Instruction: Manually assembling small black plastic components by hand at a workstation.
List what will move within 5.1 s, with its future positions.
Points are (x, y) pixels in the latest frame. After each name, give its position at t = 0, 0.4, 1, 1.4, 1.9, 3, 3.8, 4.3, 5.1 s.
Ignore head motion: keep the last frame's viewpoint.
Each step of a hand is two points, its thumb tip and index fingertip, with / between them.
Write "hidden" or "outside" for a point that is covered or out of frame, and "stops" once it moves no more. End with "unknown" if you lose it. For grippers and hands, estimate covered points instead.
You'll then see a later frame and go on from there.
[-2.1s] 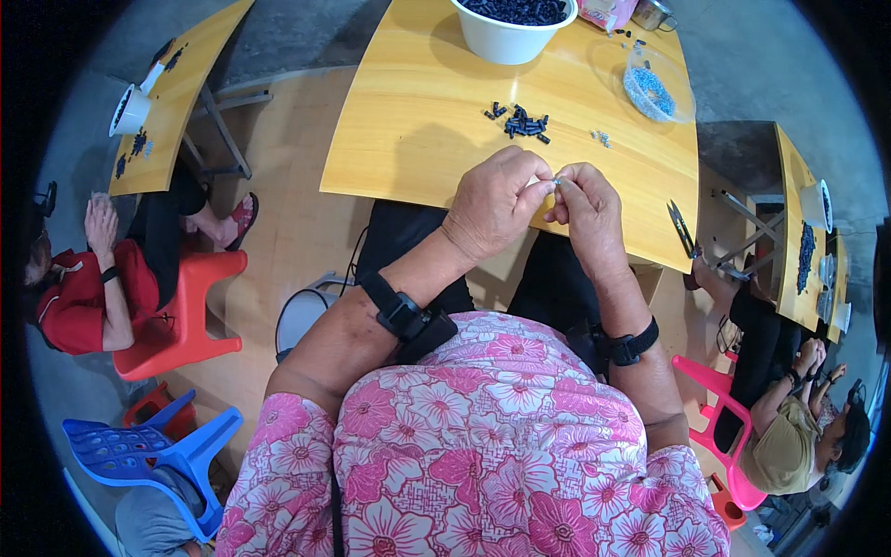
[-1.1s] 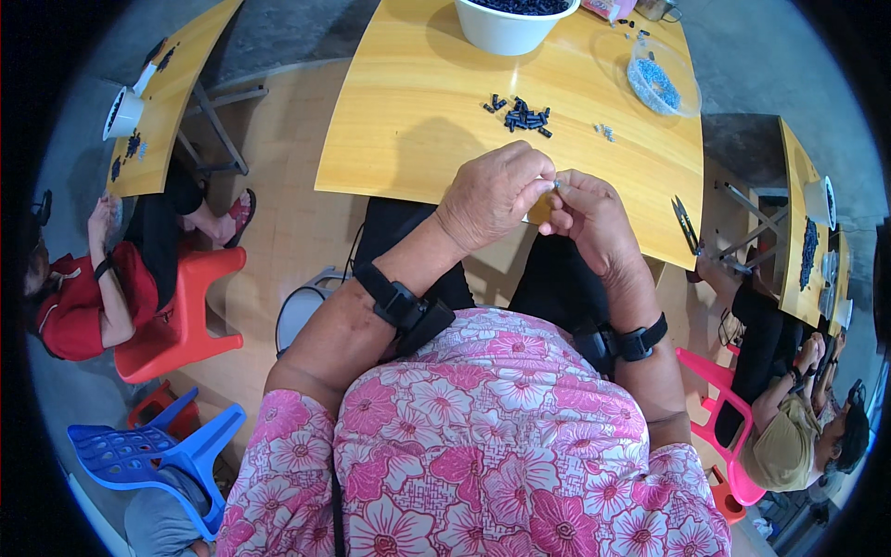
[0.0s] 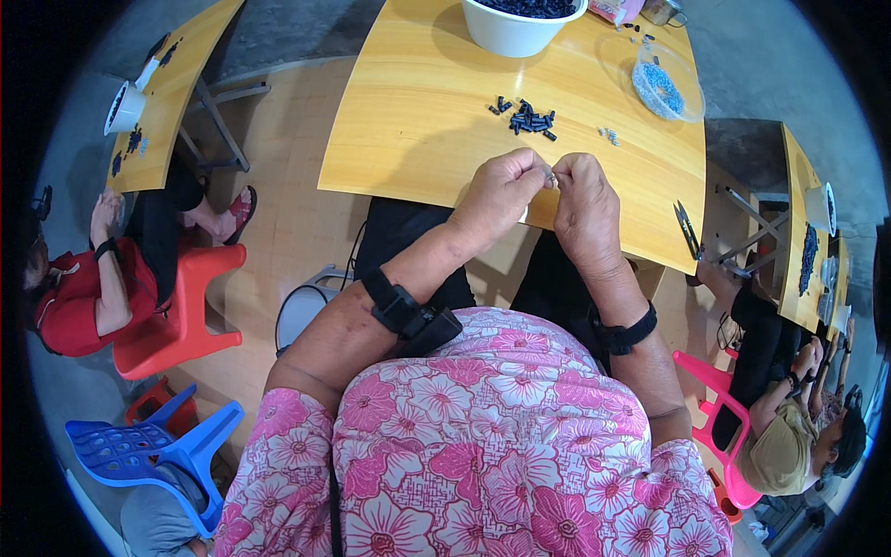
small translucent plastic piece: (553, 178) (552, 172) (550, 163) (549, 158) (549, 158) (550, 160) (549, 161) (555, 165) (558, 164)
left hand: (543, 169)/(547, 185) (548, 180)/(540, 173) (548, 168)/(544, 162) (539, 154)/(534, 154) (543, 157)/(535, 158) (544, 159)/(534, 160) (543, 159)/(533, 159) (547, 164)/(540, 161) (551, 162)/(544, 164)
right hand: (561, 186)/(561, 169) (559, 178)/(560, 175) (552, 166)/(551, 172) (566, 161)/(555, 161) stops

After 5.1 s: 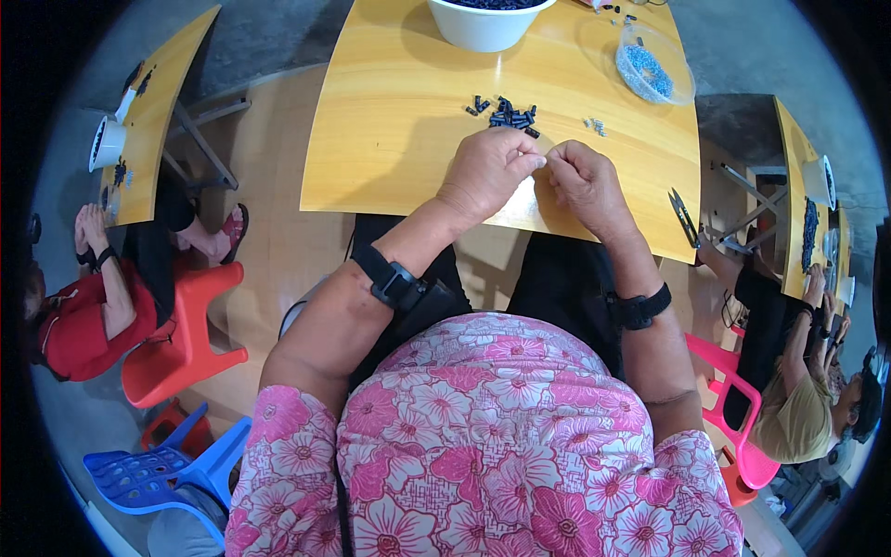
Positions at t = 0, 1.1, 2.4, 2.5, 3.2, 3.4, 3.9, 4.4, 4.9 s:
right hand: (549, 163)/(552, 169) (547, 165)/(556, 165) (549, 166)/(558, 166) (549, 166)/(558, 166) (554, 164)/(549, 178) (555, 154)/(545, 167) (544, 163)/(542, 151) stops

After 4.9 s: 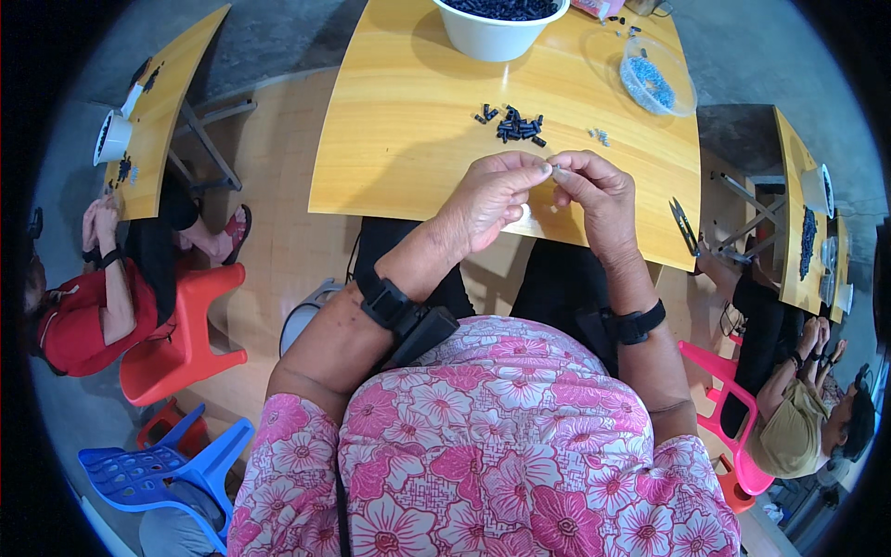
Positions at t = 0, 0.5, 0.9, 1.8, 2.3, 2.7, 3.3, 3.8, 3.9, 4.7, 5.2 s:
small translucent plastic piece: (551, 167) (550, 166) (546, 166) (545, 173) (546, 174) (545, 181) (540, 189) (546, 192) stops
tiny light blue plastic insert: hidden (552, 164) (549, 165) (548, 172) (549, 173) (548, 179) (541, 185) hidden hidden hidden hidden
left hand: (542, 168)/(545, 171) (540, 170)/(544, 171) (543, 169)/(544, 172) (536, 176)/(539, 179) (541, 175)/(542, 180) (539, 180)/(540, 185) (539, 191)/(539, 198) (542, 188)/(547, 193) (542, 187)/(546, 192) (546, 191)/(546, 200) (544, 198)/(541, 203)
right hand: (558, 175)/(551, 164) (555, 174)/(550, 163) (552, 173)/(546, 165) (555, 179)/(549, 176) (554, 179)/(551, 177) (547, 184)/(542, 179) (549, 192)/(545, 184) (558, 194)/(556, 187) (557, 194)/(553, 184) (557, 193)/(556, 189) (557, 196)/(560, 189)

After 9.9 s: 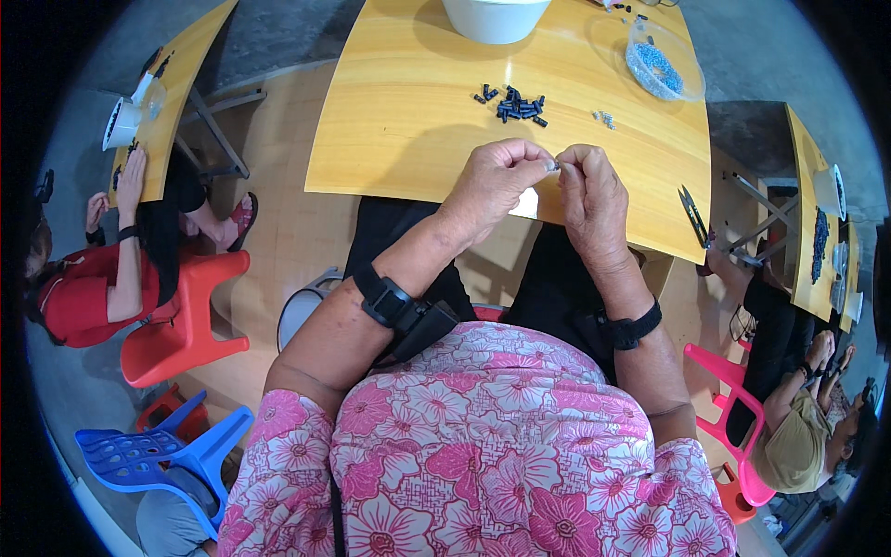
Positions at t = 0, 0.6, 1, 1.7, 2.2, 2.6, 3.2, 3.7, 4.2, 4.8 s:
small translucent plastic piece: (553, 166) (557, 170) (560, 166) (560, 158) (560, 153) (564, 161) (571, 171) stops
left hand: (551, 161)/(553, 168) (555, 168)/(555, 171) (554, 171)/(551, 169) (552, 174)/(550, 164) (559, 154)/(561, 166) (562, 159)/(560, 164) (558, 166)/(560, 170) (562, 168)/(568, 182) (572, 175)/(567, 174) (572, 174)/(570, 175)
right hand: (565, 169)/(567, 162) (563, 176)/(570, 163) (569, 166)/(574, 163) (565, 168)/(564, 174) (571, 157)/(574, 151) (572, 160)/(575, 154) (578, 170)/(581, 164) (577, 180)/(583, 165) (584, 167)/(587, 163) (582, 165)/(586, 160)

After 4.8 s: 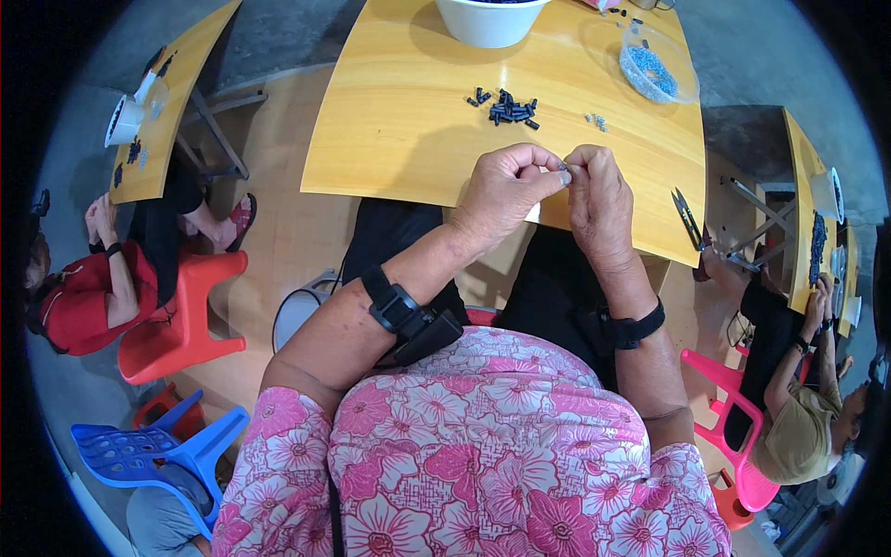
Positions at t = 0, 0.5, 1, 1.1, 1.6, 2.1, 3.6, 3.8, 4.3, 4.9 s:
left hand: (563, 176)/(561, 177) (567, 175)/(566, 175) (555, 170)/(550, 163) (552, 168)/(548, 160) (562, 179)/(556, 175) (551, 165)/(551, 158) (557, 172)/(556, 177) (561, 172)/(563, 175) (555, 176)/(554, 174) (554, 175)/(551, 177)

